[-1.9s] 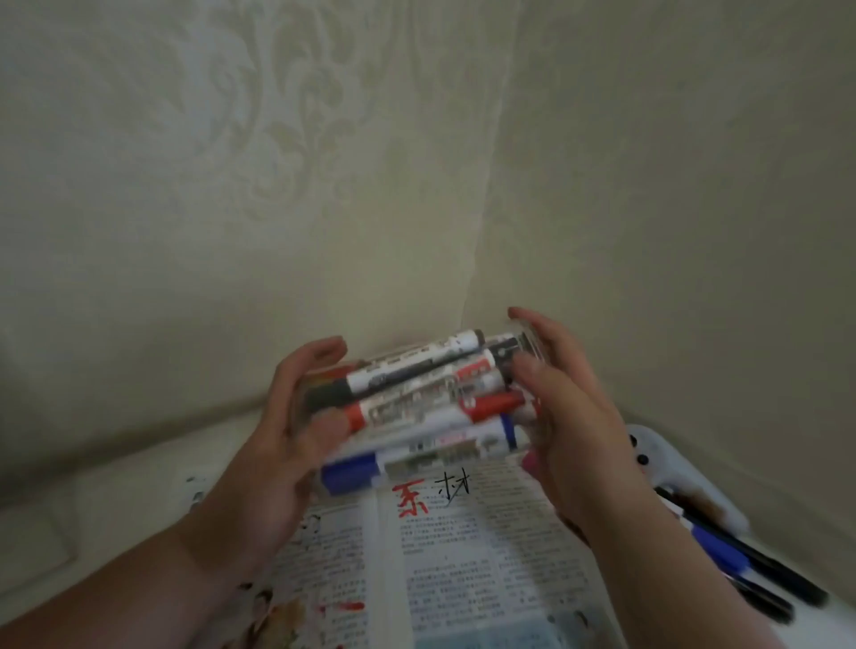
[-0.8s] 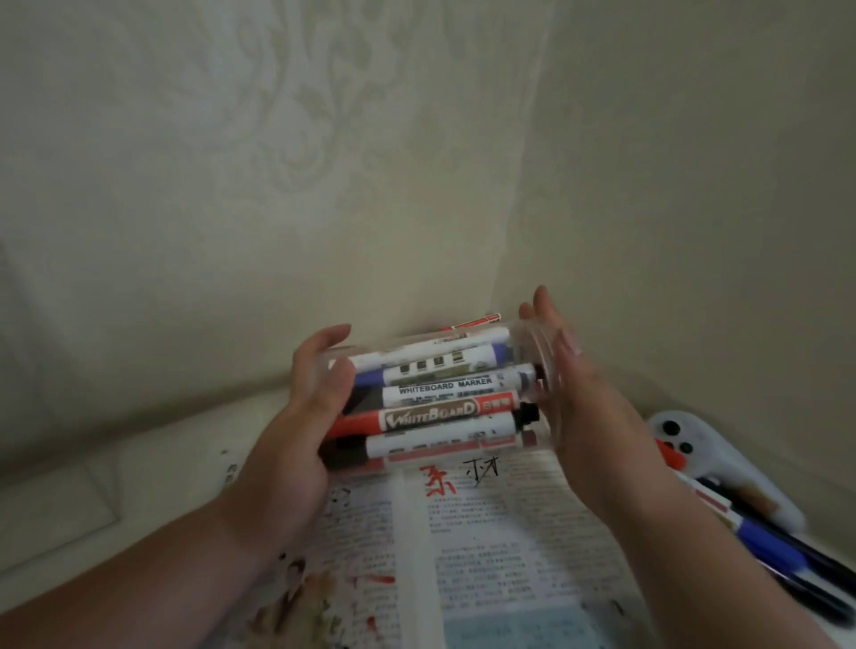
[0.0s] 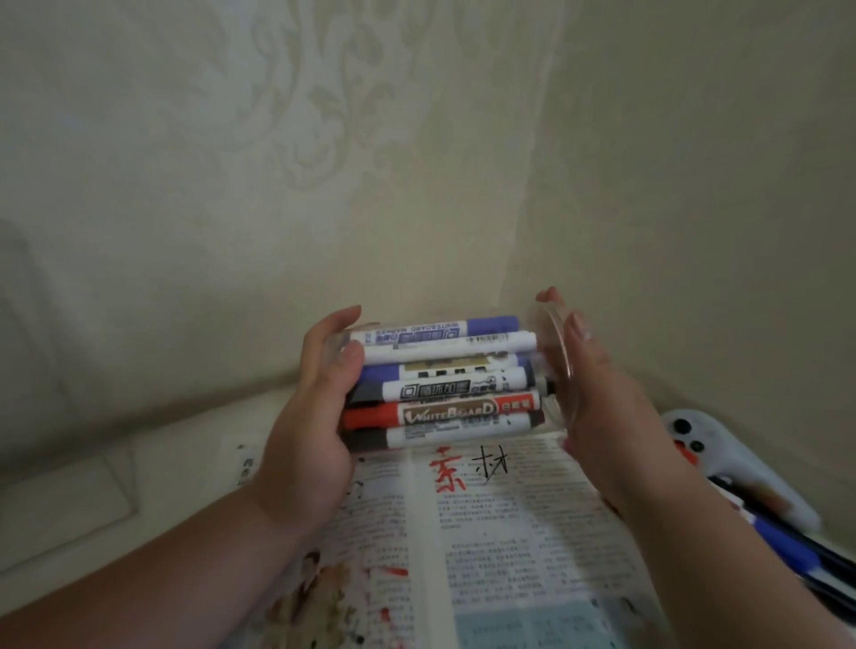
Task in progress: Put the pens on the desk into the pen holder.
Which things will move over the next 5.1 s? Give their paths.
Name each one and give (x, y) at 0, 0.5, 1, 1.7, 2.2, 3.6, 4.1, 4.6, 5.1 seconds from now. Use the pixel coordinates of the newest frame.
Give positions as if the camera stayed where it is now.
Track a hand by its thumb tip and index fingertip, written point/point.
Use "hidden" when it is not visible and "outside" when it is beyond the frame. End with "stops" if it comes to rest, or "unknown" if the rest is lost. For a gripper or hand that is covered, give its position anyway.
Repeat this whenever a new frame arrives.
clear plastic pen holder jar: (448, 379) (435, 353) (388, 322) (356, 332) (390, 322) stops
black and gold marker with blue end: (526, 391) (334, 367) outside hidden hidden (464, 404) (549, 404) (548, 403) (526, 408)
left hand: (357, 353)/(370, 314) (330, 333)/(374, 327) (436, 438)/(416, 444) (442, 445)/(427, 453) (445, 452)/(432, 452) (472, 437)/(488, 414) (490, 587)/(469, 421) (487, 545)/(451, 386) (474, 542)/(437, 378)
right hand: (573, 283)/(527, 272) (463, 419)/(540, 269) (367, 326)/(429, 245) (322, 281)/(403, 188) (516, 350)/(492, 341) (481, 391)/(477, 412) (526, 377)/(550, 398) (506, 420)/(513, 424) (486, 426)/(494, 435)

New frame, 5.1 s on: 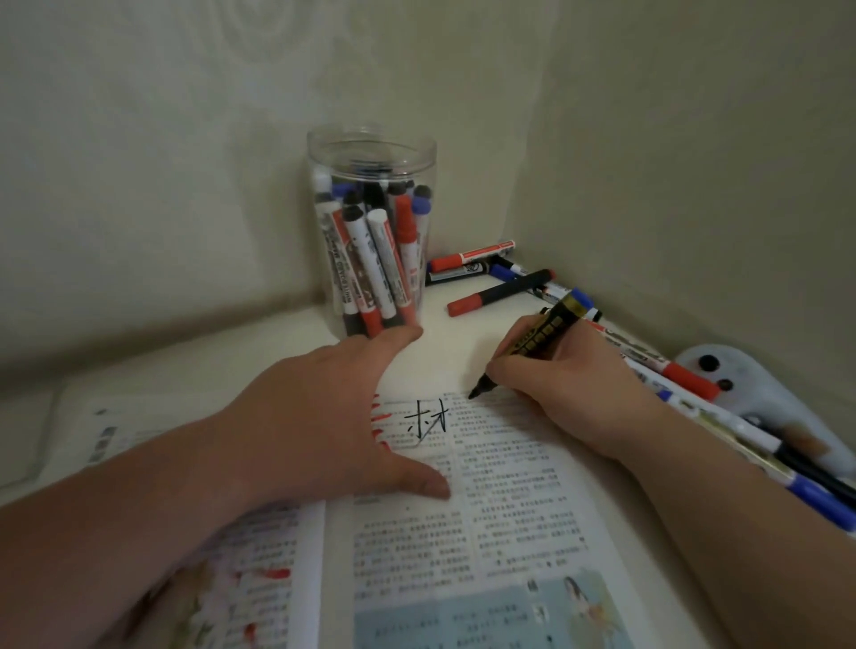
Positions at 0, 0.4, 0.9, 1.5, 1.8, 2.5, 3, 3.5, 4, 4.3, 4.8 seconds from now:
black and gold marker with blue end: (532, 343) (536, 344) (533, 362) (584, 312) (577, 307) (499, 340) (474, 374) (467, 368) (455, 357) (455, 323) (365, 316)
left hand: (467, 491)/(429, 307) (457, 451)/(427, 322) (462, 493)/(434, 327) (395, 377)/(440, 307) (456, 405)/(477, 275) (473, 425)/(484, 284) (478, 448)/(490, 288) (471, 444)/(466, 274) (463, 425)/(463, 272) (436, 378)/(418, 256) (431, 359)/(409, 295)
right hand: (485, 363)/(494, 372) (493, 365)/(500, 374) (484, 392)/(500, 399) (520, 338)/(526, 333) (522, 322)/(521, 328) (457, 370)/(465, 356) (442, 385)/(451, 394) (451, 352)/(470, 280) (452, 368)/(451, 274) (467, 337)/(493, 253) (437, 371)/(424, 330)

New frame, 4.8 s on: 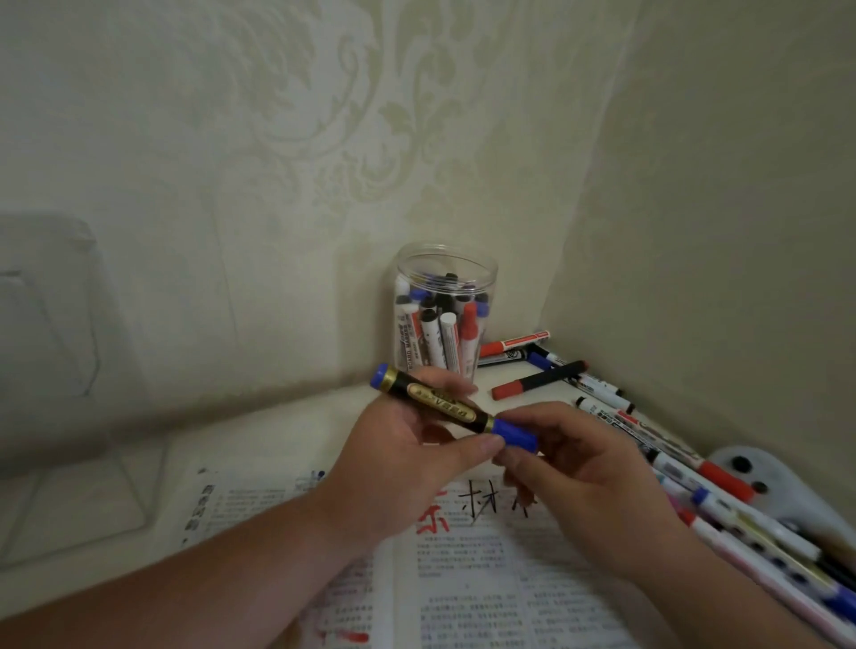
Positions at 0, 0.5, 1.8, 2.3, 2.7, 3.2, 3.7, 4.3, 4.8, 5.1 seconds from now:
clear plastic pen holder jar: (441, 325) (440, 334) (496, 374) (495, 368) (443, 346) (431, 336) stops
black and gold marker with blue end: (441, 404) (530, 381) (635, 332) (532, 354) hidden hidden hidden hidden hidden hidden
black marker with red end: (540, 380) (540, 380) (540, 380) (540, 380) (540, 380) (540, 380) (518, 385) (529, 474) (543, 434) (610, 403)
left hand: (494, 444)/(477, 388) (463, 398)/(423, 339) (442, 422)/(442, 335) (443, 422)/(438, 336) (443, 411)/(397, 350) (458, 394)/(422, 381) (471, 444)/(454, 447) (503, 449)/(523, 451) (511, 452)/(526, 433) (518, 455)/(512, 411)
right hand: (503, 457)/(493, 420) (600, 376)/(583, 393) (663, 323)/(629, 320) (590, 340)/(596, 309) (593, 382)/(581, 367) (548, 430)/(530, 411) (514, 384)/(525, 380) (524, 479)/(521, 442) (521, 431)/(513, 425) (593, 376)/(600, 401)

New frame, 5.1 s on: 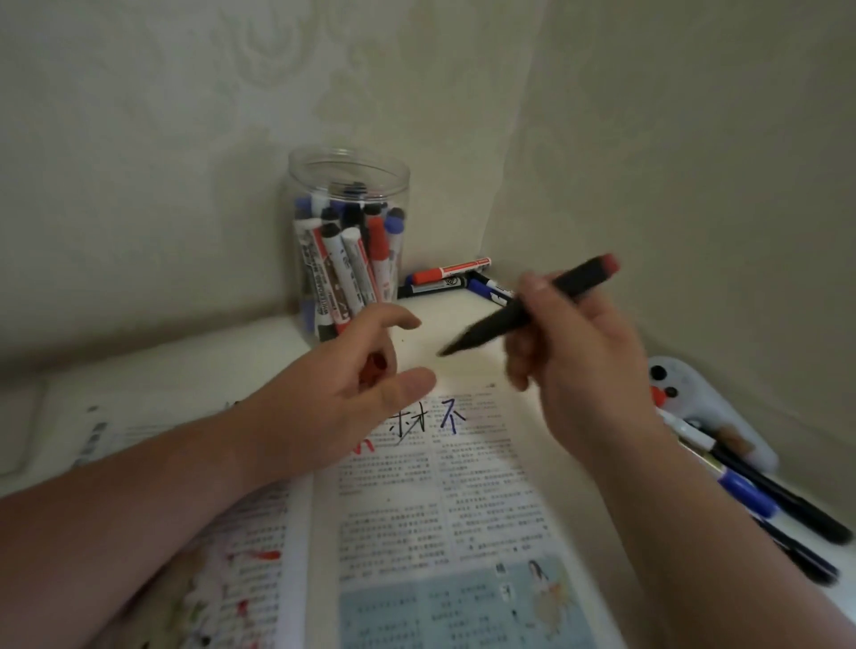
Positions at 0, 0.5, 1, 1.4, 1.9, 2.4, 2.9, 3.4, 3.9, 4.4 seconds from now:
black marker with red end: (528, 306) (541, 346) (530, 353) (534, 346) (537, 349) (535, 355) (531, 366) (537, 366) (554, 332) (480, 350)
left hand: (433, 367)/(434, 326) (369, 370)/(403, 358) (378, 366)/(409, 333) (388, 379)/(414, 339) (395, 384)/(418, 342) (402, 395)/(401, 329) (411, 400)/(413, 342) (416, 412)/(422, 345) (418, 424)/(440, 345) (430, 428)/(452, 333)
right hand: (518, 286)/(523, 310) (490, 378)/(493, 376) (485, 377)/(496, 384) (492, 369)/(508, 374) (492, 374)/(507, 382) (492, 382)/(510, 390) (483, 396)/(501, 402) (496, 397)/(517, 401) (486, 356)/(501, 350) (425, 363)/(436, 374)

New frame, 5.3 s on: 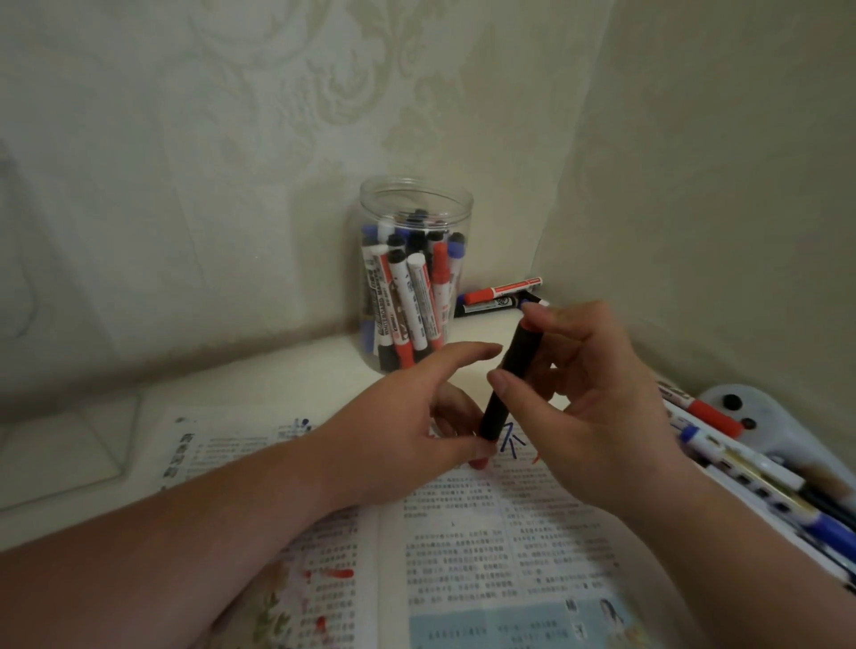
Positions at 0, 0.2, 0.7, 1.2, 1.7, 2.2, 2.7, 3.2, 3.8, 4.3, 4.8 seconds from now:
clear plastic pen holder jar: (413, 276) (413, 276) (415, 280) (490, 324) (485, 330) (481, 320) (463, 295) (393, 286) (397, 279) stops
black and gold marker with blue end: hidden hidden hidden hidden (461, 326) (457, 314) (428, 301) hidden hidden hidden hidden
black marker with red end: (508, 381) (510, 382) (523, 391) (679, 292) (687, 304) (472, 291) (432, 280) hidden hidden hidden hidden
white and black marker with blue cap: (568, 327) (568, 327) (568, 327) (568, 327) (568, 327) (568, 327) (568, 327) (568, 327) (568, 327) (587, 287) (495, 348)
left hand: (494, 443)/(506, 342) (498, 429)/(497, 337) (451, 346)/(402, 283) (449, 379)/(433, 280) (435, 379)/(427, 284) (444, 376)/(421, 276) (446, 370)/(394, 260) (445, 348)/(373, 289) (456, 378)/(472, 355) (456, 362)/(468, 319) (457, 360)/(477, 330)
right hand: (496, 379)/(530, 316) (492, 381)/(529, 322) (559, 331)/(576, 320) (801, 240)/(823, 253) (768, 285)/(801, 297) (596, 295)/(553, 276) (520, 352)/(551, 259) (549, 363)/(539, 352) (614, 329)/(612, 325) (603, 276)/(610, 275) (517, 327)/(524, 333)

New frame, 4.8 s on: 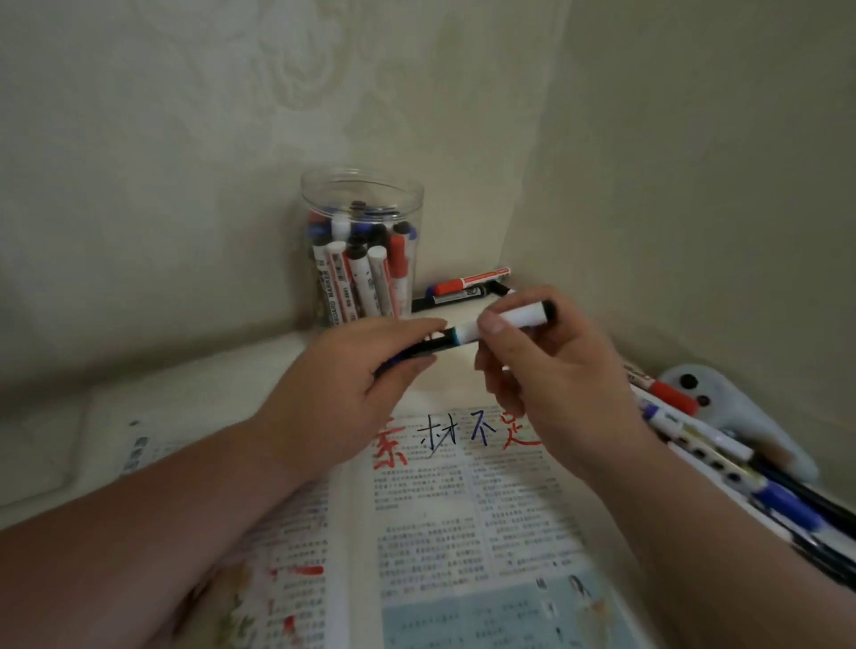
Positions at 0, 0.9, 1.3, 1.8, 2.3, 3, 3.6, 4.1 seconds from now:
white and black marker with blue cap: (461, 335) (565, 325) (529, 391) (472, 397) (458, 384) (444, 417) (458, 401) (474, 390)
left hand: (426, 350)/(445, 320) (461, 357)/(446, 336) (394, 555)/(406, 407) (412, 545)/(393, 402) (425, 518)/(390, 391) (421, 541)/(392, 395) (422, 542)/(392, 393) (395, 449)/(405, 349)
right hand: (485, 315)/(491, 320) (539, 296)/(546, 327) (468, 334)/(496, 370) (429, 430)/(437, 413) (417, 428)/(422, 426) (398, 473)/(405, 473) (414, 444)/(426, 449) (427, 424)/(456, 442)

